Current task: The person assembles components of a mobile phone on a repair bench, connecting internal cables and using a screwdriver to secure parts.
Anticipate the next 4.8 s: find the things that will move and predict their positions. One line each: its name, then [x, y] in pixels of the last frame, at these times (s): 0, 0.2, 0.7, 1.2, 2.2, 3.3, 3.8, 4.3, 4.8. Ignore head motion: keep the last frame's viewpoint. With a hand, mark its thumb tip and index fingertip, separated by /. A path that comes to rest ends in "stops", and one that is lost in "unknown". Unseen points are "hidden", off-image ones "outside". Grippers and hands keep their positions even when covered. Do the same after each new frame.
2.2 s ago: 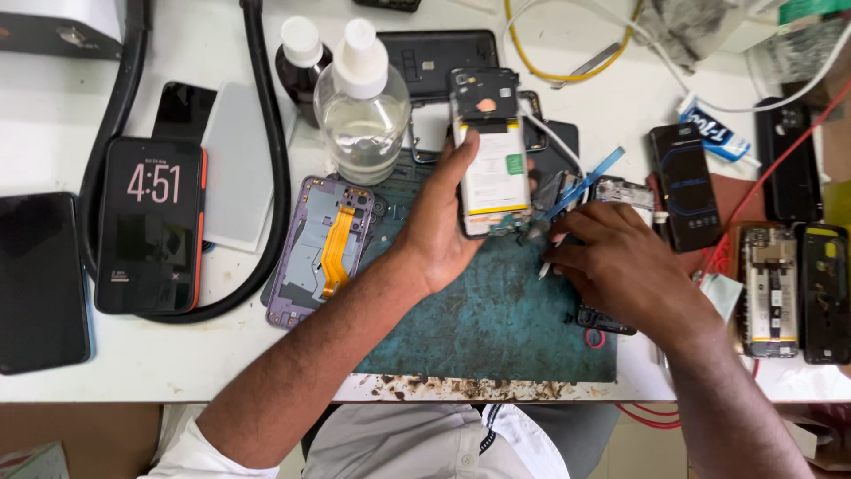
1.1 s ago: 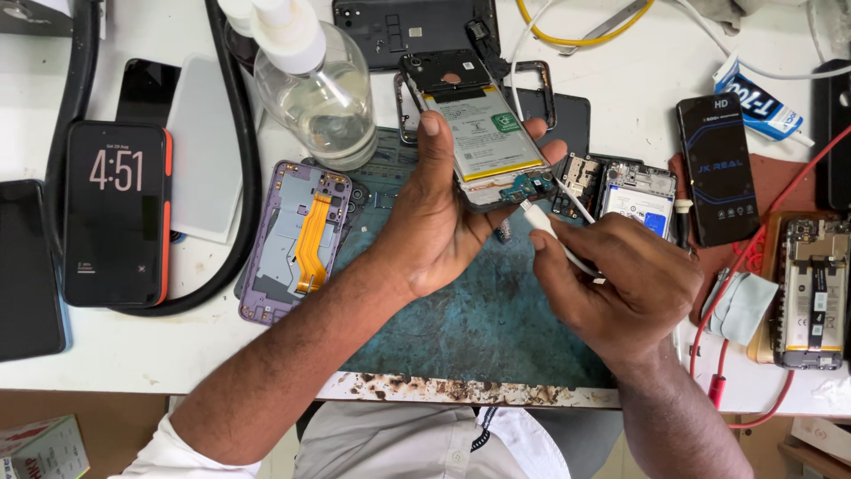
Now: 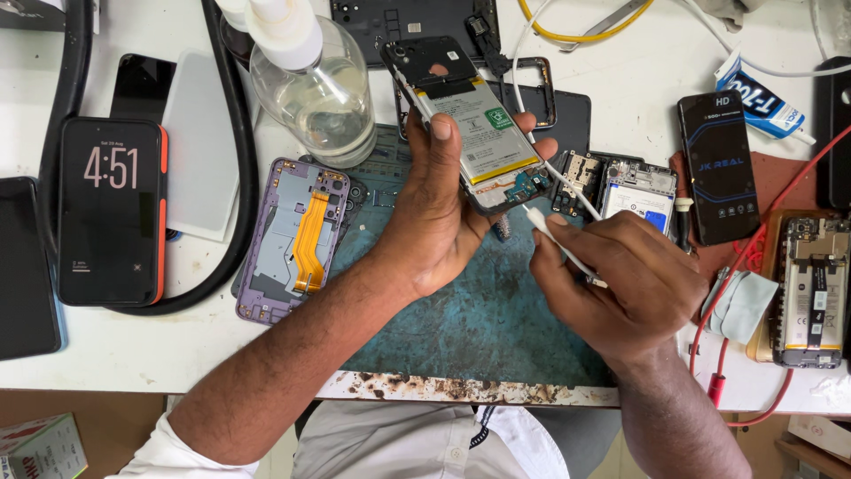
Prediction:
opened black phone with exposed battery: [467, 124] [468, 127] [462, 123] [456, 124] [465, 131] [518, 29] [527, 37] [548, 5] outside
white charging cable: [516, 82] [516, 85] [516, 84] [514, 83] [517, 55] [601, 198] [611, 199] [624, 179] [609, 86]
left hand: [433, 123]/[468, 95] [429, 120]/[471, 100] [441, 123]/[453, 85] [449, 130]/[441, 85] [500, 150]/[433, 78] [513, 142]/[526, 129] [475, 121]/[491, 104] [550, 202]/[547, 171] [540, 225]/[547, 180]
right hand: [546, 232]/[561, 223] [543, 230]/[564, 221] [538, 226]/[552, 216] [527, 221]/[545, 217] [514, 239]/[541, 174] [592, 36]/[576, 29] [583, 60]/[574, 48] [617, 16]/[599, 1] outside

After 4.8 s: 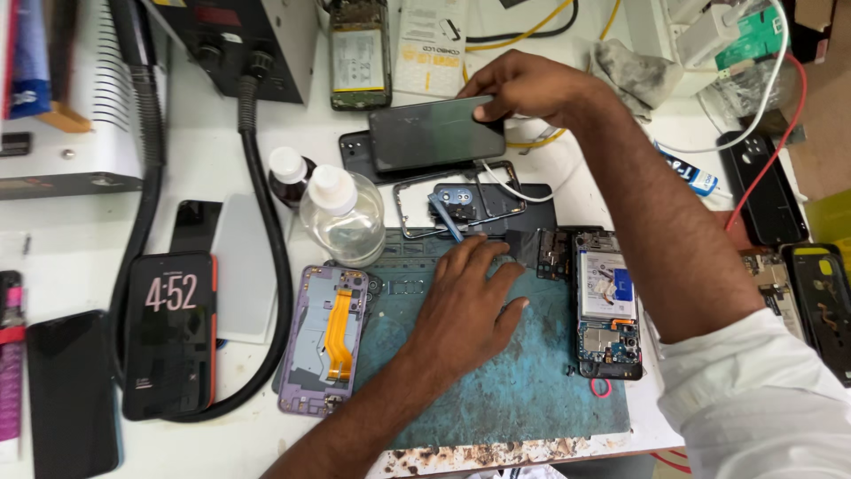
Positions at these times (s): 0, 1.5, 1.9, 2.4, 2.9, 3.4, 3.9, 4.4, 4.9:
opened black phone with exposed battery: [436, 133] [433, 168] stops
white charging cable: [543, 198] [573, 188] stops
opened Vivo phone with green sticker: hidden [660, 224] [674, 218] [641, 287] [527, 324] [483, 279] [482, 280] [476, 279] [465, 262]
opened phone with blue battery sticker: [606, 303] [606, 303] [606, 303] [606, 303] [606, 303] [625, 292] [633, 294] [634, 312] [634, 312]
blue toothbrush: [447, 220] [447, 220] [447, 220] [447, 220] [447, 220] [464, 250] [480, 280] [496, 309] [671, 235]
left hand: [520, 305]/[516, 269] [514, 307]/[519, 280] [512, 312]/[517, 286] [529, 310]/[526, 282] [525, 315]/[522, 280] [484, 265]/[472, 237] [484, 266]/[471, 235] [467, 252]/[467, 231] [447, 242]/[449, 218]
right hand: [474, 118]/[457, 106] [624, 235]/[676, 198] [650, 223]/[703, 180] [705, 242]/[608, 232] [550, 336]/[539, 300] [593, 338]/[594, 310] [612, 339]/[609, 311] [501, 334]/[514, 296] [700, 292]/[712, 280]

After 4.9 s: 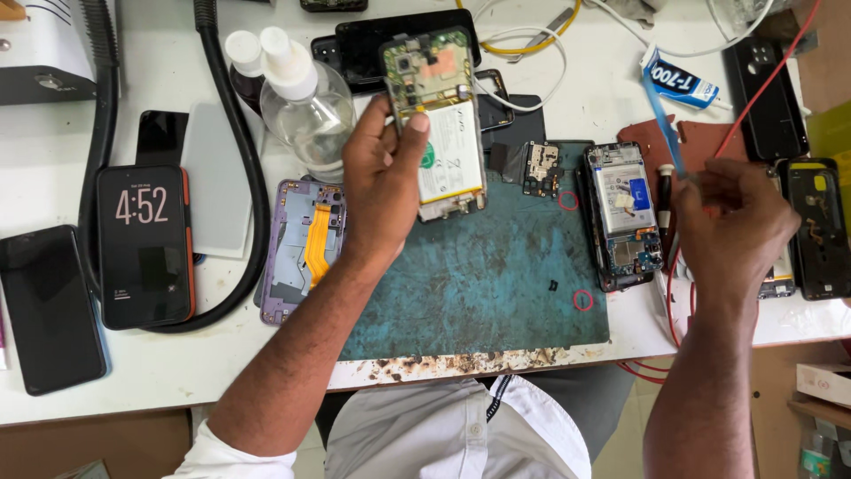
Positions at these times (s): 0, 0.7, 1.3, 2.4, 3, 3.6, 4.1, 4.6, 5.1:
opened Vivo phone with green sticker: [436, 126] [454, 168] [490, 239] [493, 274] [505, 228] [502, 210] [496, 220] [492, 231] [488, 247]
left hand: [422, 119]/[426, 97] [437, 139]/[454, 123] [456, 147]/[431, 99] [458, 252]/[472, 222] [474, 201]/[479, 186] [462, 203]/[466, 183] [458, 211]/[461, 195] [453, 217]/[457, 203] [459, 225]/[463, 209]
right hand: [689, 180]/[703, 166] [489, 223]/[477, 198] [519, 243]/[505, 212] [528, 262]/[530, 216] [549, 221]/[546, 201] [545, 201]/[545, 177] [538, 211]/[538, 191] [526, 232]/[528, 209] [517, 249]/[516, 227]

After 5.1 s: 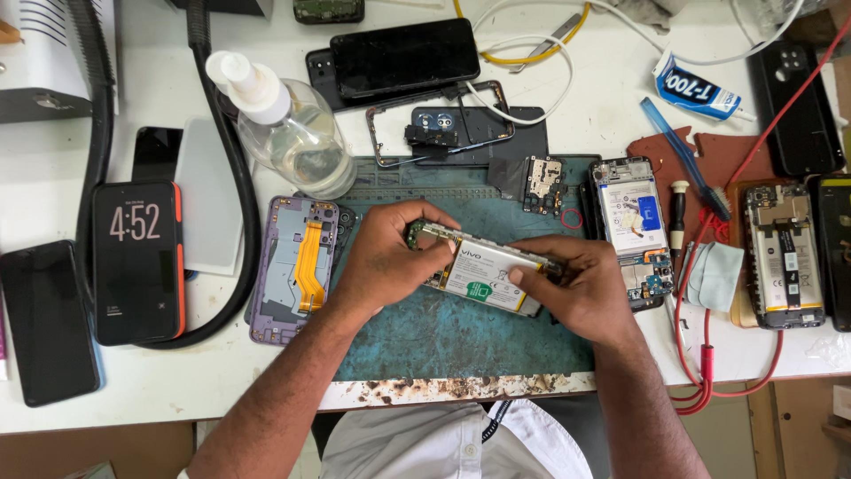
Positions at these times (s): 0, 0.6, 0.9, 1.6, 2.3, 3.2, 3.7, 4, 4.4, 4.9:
opened Vivo phone with green sticker: [484, 270] [473, 248] [474, 257] [475, 254] [478, 262] [475, 272] [472, 281] [469, 284] [468, 299] [450, 276]
black motherboard cover with graphite flap: [543, 185] [549, 182] [553, 176] [596, 180] [492, 215] [498, 219] [494, 232] [494, 237] [501, 262] [476, 227]
left hand: [454, 248]/[459, 231] [463, 236]/[462, 208] [466, 245]/[472, 217] [467, 242]/[471, 216] [442, 233]/[472, 218] [459, 228]/[479, 240] [482, 258]/[481, 244] [483, 262]/[478, 254] [491, 289]/[488, 268] [470, 247]/[465, 232]
right hand: [515, 274]/[515, 250] [568, 198]/[577, 146] [566, 205]/[567, 161] [612, 206]/[636, 177] [510, 214]/[517, 193] [505, 231]/[518, 188] [506, 246]/[504, 217] [514, 243]/[507, 228] [528, 244]/[526, 251] [514, 183]/[500, 187]

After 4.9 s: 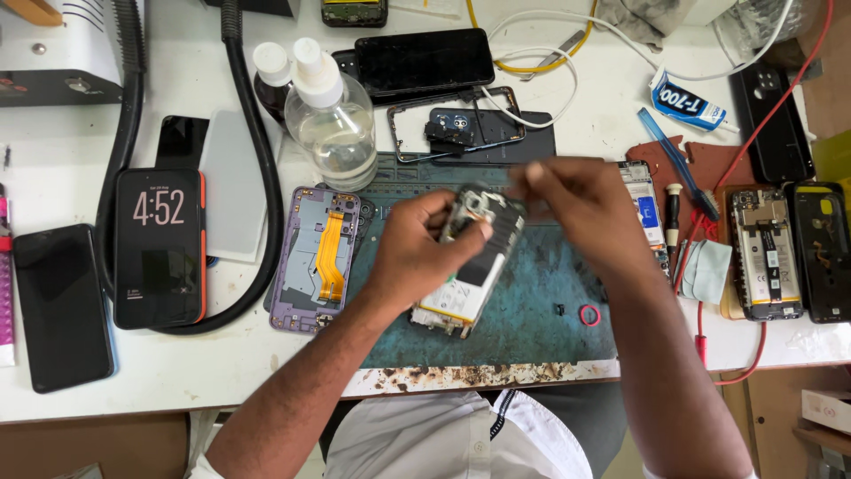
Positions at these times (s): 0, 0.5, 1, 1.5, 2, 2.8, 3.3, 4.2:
opened Vivo phone with green sticker: [467, 262] [473, 254] [479, 259] [482, 249] [467, 229] [472, 203] [468, 198] [466, 189]
black motherboard cover with graphite flap: [485, 222] [490, 208] [492, 210] [489, 203] [466, 182] [463, 157] stops
small black loudspeaker module: [449, 134] [445, 121] [517, 96] [540, 141] [522, 97] [542, 193] [480, 257] [486, 244]
left hand: [486, 234]/[481, 221] [486, 215]/[488, 207] [483, 207]/[498, 213] [474, 201]/[489, 211] [457, 191]/[471, 184] [470, 234]/[471, 175] [472, 234]/[467, 168] [488, 264]/[472, 176]
right hand: [527, 177]/[511, 183] [449, 132]/[439, 105] [541, 65]/[507, 69] [518, 141]/[518, 138] [492, 100]/[503, 97] [562, 198]/[569, 183] [505, 261]/[509, 248] [501, 255]/[507, 244]

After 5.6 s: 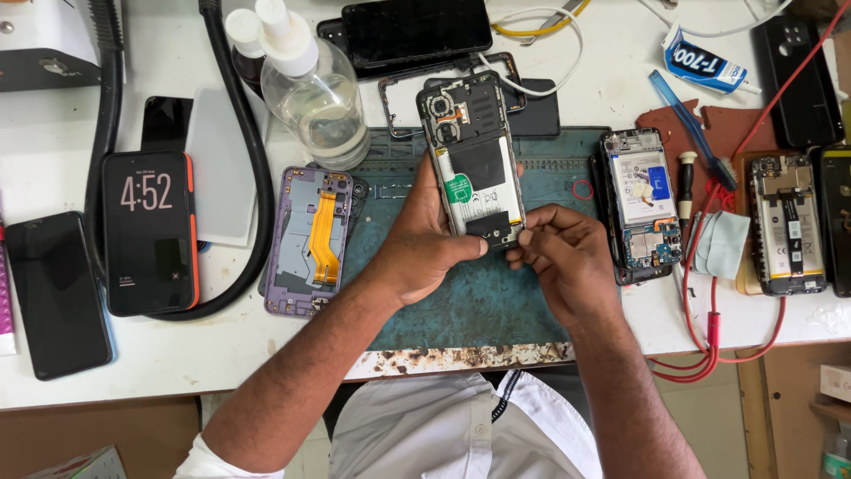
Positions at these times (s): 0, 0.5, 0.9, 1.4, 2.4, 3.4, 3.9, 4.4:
opened Vivo phone with green sticker: [472, 162] [481, 157] [485, 148] [488, 149] [503, 219] [472, 251] stops
black motherboard cover with graphite flap: [463, 112] [470, 106] [462, 99] [469, 99] [468, 188] [425, 252] [429, 245] [429, 245]
small black loudspeaker module: [491, 229] [498, 227] [507, 223] [511, 228] [545, 253] [523, 259] stops
left hand: [481, 249]/[475, 140] [489, 242]/[467, 142] [498, 240]/[469, 138] [502, 241]/[475, 144] [472, 187]/[419, 99] [441, 289]/[447, 222] [459, 163]/[463, 142] [477, 107]/[489, 96]
right hand: [526, 234]/[521, 226] [525, 232]/[525, 215] [526, 235]/[538, 212] [546, 228]/[544, 211] [565, 242]/[554, 221] [523, 245]/[526, 218] [702, 162]/[715, 158] [683, 169]/[698, 152]

